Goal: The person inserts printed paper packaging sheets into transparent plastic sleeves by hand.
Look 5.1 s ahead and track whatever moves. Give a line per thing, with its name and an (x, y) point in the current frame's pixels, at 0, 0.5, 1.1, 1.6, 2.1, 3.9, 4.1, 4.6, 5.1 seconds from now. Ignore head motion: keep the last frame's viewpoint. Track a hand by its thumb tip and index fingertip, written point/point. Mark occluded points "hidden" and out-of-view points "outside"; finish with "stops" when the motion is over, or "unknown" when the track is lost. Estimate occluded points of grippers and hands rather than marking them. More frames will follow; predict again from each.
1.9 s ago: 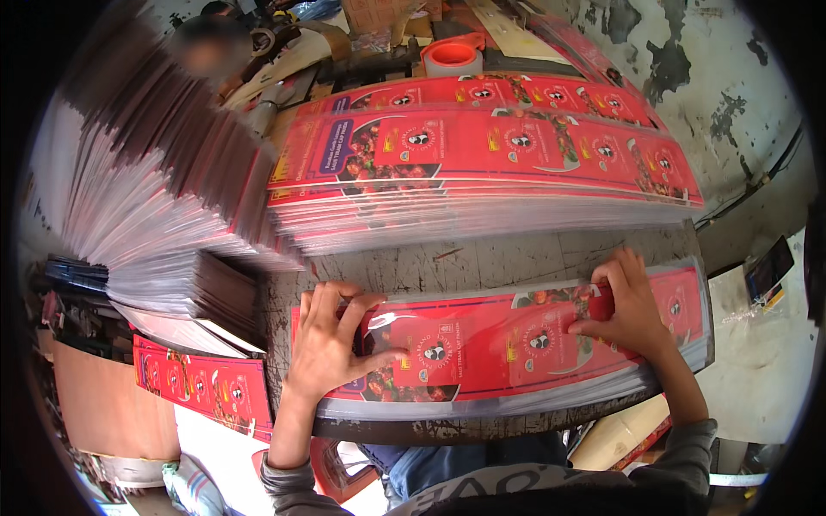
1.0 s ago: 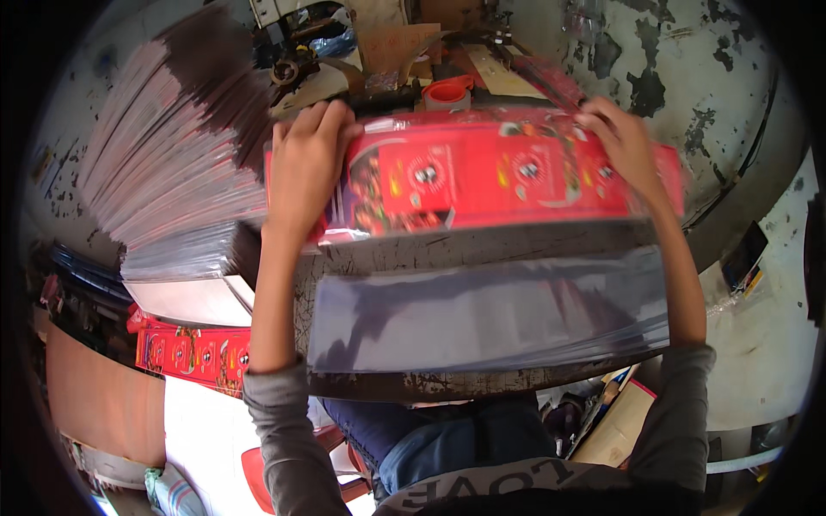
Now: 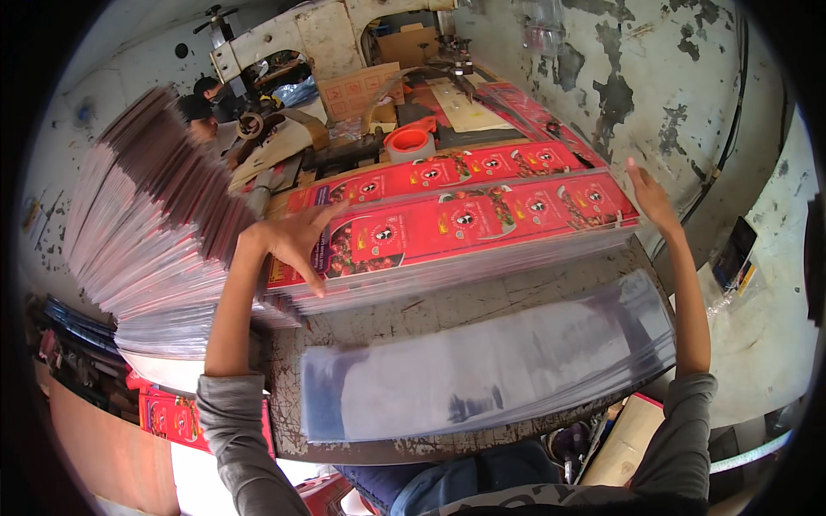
red printed packaging sheet: (423, 175) (423, 175) (423, 175) (420, 174) (416, 164) (438, 329) (468, 320) (485, 309) (486, 305)
clear plastic sleeve: (488, 366) (488, 366) (488, 366) (488, 366) (488, 366) (481, 388) (485, 387) (480, 386) (470, 387)
left hand: (319, 296)/(344, 202) (329, 320)/(345, 239) (163, 417)/(164, 419) (168, 412)/(171, 416) (257, 403)/(234, 376) (336, 368)/(325, 367) (337, 365)/(317, 364) (315, 360)/(309, 355) (316, 363)/(307, 347)
right hand: (624, 162)/(625, 165) (585, 162)/(599, 157) (483, 159)/(496, 147) (479, 172)/(485, 142) (484, 153)/(487, 125) (558, 287)/(560, 265) (579, 283)/(582, 264) (588, 276)/(589, 256) (592, 274)/(591, 253)

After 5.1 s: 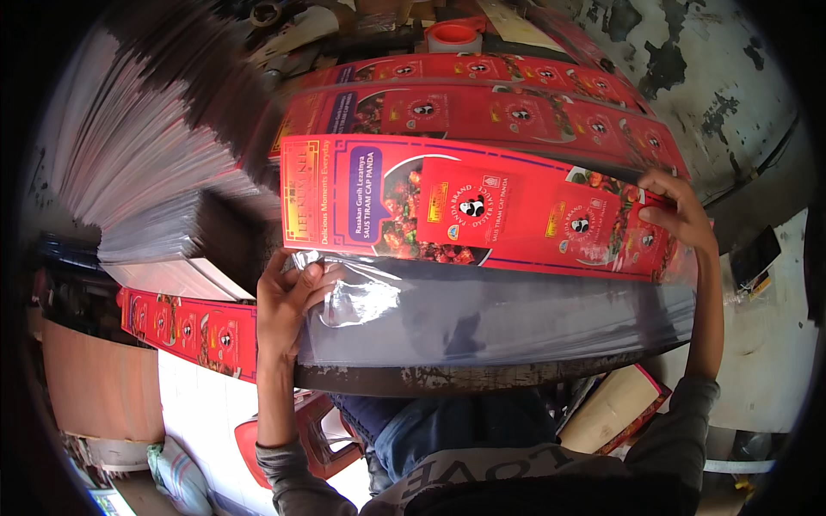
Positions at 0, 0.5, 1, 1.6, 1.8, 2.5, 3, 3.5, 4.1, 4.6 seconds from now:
red printed packaging sheet: (542, 217) (519, 226) (515, 263) (550, 221) (548, 215) (553, 216) (558, 229) (552, 228) (574, 250) (551, 282)
clear plastic sleeve: (501, 312) (493, 312) (471, 325) (483, 309) (486, 306) (491, 303) (487, 309) (487, 303) (490, 307) (506, 289)
left hand: (317, 264)/(307, 244) (314, 258)/(323, 247) (320, 264)/(331, 253) (310, 255)/(321, 255) (311, 254)/(323, 250) (320, 252)/(334, 248) (314, 252)/(330, 249) (307, 247)/(323, 241) (329, 254)/(347, 245) (316, 251)/(331, 248)
right hand: (640, 217)/(643, 196) (605, 219)/(609, 196) (496, 241)/(503, 191) (544, 212)/(518, 146) (538, 198)/(511, 136) (545, 205)/(528, 143) (545, 221)/(523, 159) (525, 216)/(519, 157) (504, 217)/(480, 158) (477, 292)/(442, 222)

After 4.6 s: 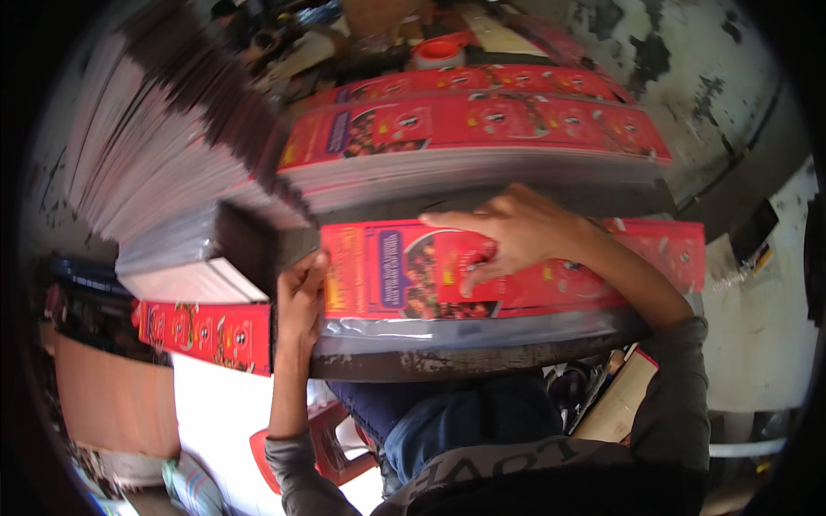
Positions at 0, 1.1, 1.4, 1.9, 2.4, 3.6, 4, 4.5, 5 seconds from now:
red printed packaging sheet: (542, 271) (508, 268) (512, 281) (516, 277) (494, 111) (478, 125) stops
clear plastic sleeve: (503, 284) (505, 273) (509, 282) (516, 277) (494, 111) (478, 125) stops
left hand: (324, 254)/(338, 252) (410, 288)/(386, 236) (408, 287)/(385, 251) (381, 257)/(373, 251) (318, 97)/(310, 92) (246, 257)/(236, 197) (165, 276)/(164, 257) (160, 281)/(150, 266) (146, 295)/(141, 284)
right hand: (468, 281)/(431, 219) (575, 267)/(594, 214) (579, 275)/(597, 231) (591, 240)/(595, 231) (583, 81)/(583, 81) (636, 128)/(635, 95) (514, 104)/(514, 67) (514, 109)/(516, 70) (522, 96)/(518, 45)

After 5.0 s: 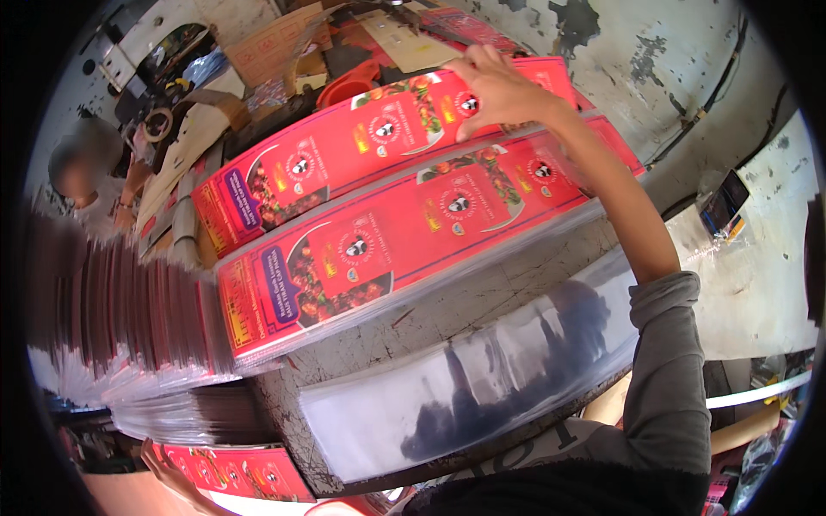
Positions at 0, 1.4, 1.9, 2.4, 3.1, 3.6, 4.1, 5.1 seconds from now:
red printed packaging sheet: (361, 138) (361, 139) (366, 136) (366, 138) (366, 138) (362, 137) (368, 140) (504, 93)
left hand: (157, 448)/(147, 440) (132, 446)/(128, 439) (101, 436)/(90, 425) (102, 441)/(91, 437) (117, 449)/(109, 447) (124, 454)/(119, 453) (156, 509)/(153, 508) (384, 398)/(363, 378)
right hand: (463, 131)/(446, 65) (463, 118)/(451, 62) (460, 120)/(462, 67) (462, 123)/(450, 62) (459, 122)/(457, 64) (459, 121)/(456, 63) (466, 110)/(464, 59) (541, 114)/(522, 109)

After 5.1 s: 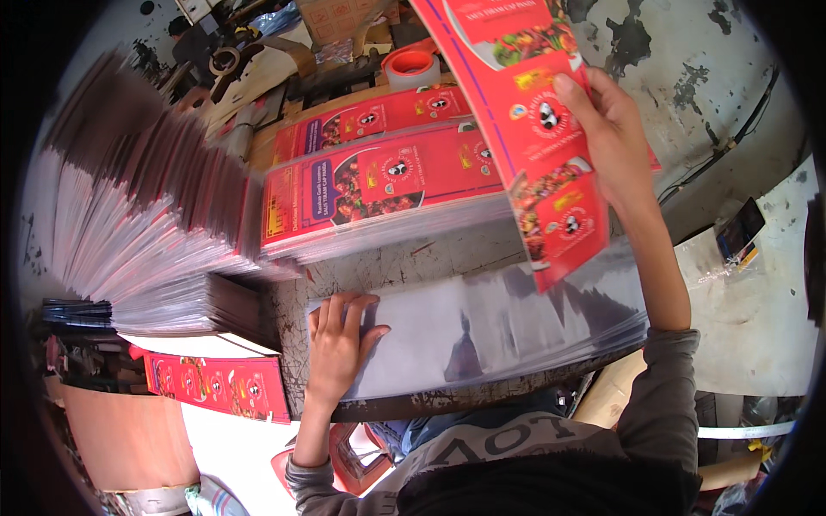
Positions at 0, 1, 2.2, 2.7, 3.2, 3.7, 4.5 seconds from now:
red printed packaging sheet: (503, 19) (283, 95) (481, 273) (480, 290) (521, 280) stops
clear plastic sleeve: (488, 329) (483, 338) (481, 345) (477, 354) (477, 347) stops
left hand: (385, 329)/(370, 303) (353, 343)/(362, 346) (311, 327)/(314, 320) (305, 326)/(313, 327) (304, 317)/(317, 318) stops
right hand: (557, 79)/(546, 80) (457, 179)/(473, 157) (580, 272)/(585, 232) (476, 283)/(506, 252) (515, 276)/(549, 247) (517, 269)/(552, 242) (516, 274)/(557, 248)

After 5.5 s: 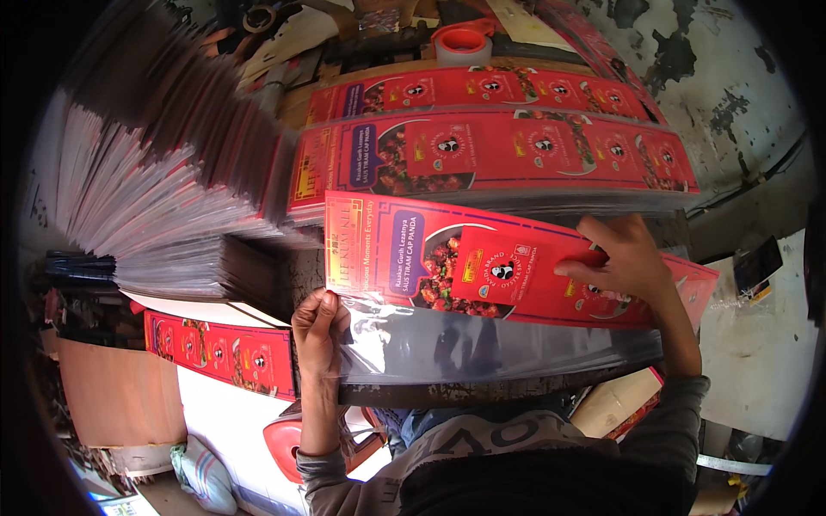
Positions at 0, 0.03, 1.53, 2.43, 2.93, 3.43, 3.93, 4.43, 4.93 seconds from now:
red printed packaging sheet: (561, 279) (562, 279) (560, 305) (512, 290) (510, 305) (512, 306) (515, 308) (518, 303) (536, 256)
clear plastic sleeve: (506, 339) (507, 339) (521, 322) (511, 296) (510, 305) (512, 306) (515, 308) (518, 303) (536, 256)
left hand: (329, 294)/(339, 294) (330, 294)/(340, 294) (337, 298)/(335, 281) (405, 330)/(369, 262) (402, 328)/(373, 273) (388, 310)/(363, 278) (363, 287)/(354, 282) (352, 277)/(339, 276) (277, 243)/(259, 230)
right hand: (558, 272)/(595, 247) (559, 272)/(595, 247) (551, 290)/(571, 268) (596, 308)/(620, 235) (595, 309)/(622, 245) (602, 281)/(620, 245) (615, 251)/(624, 246) (629, 230)/(636, 227) (668, 165)/(671, 165)

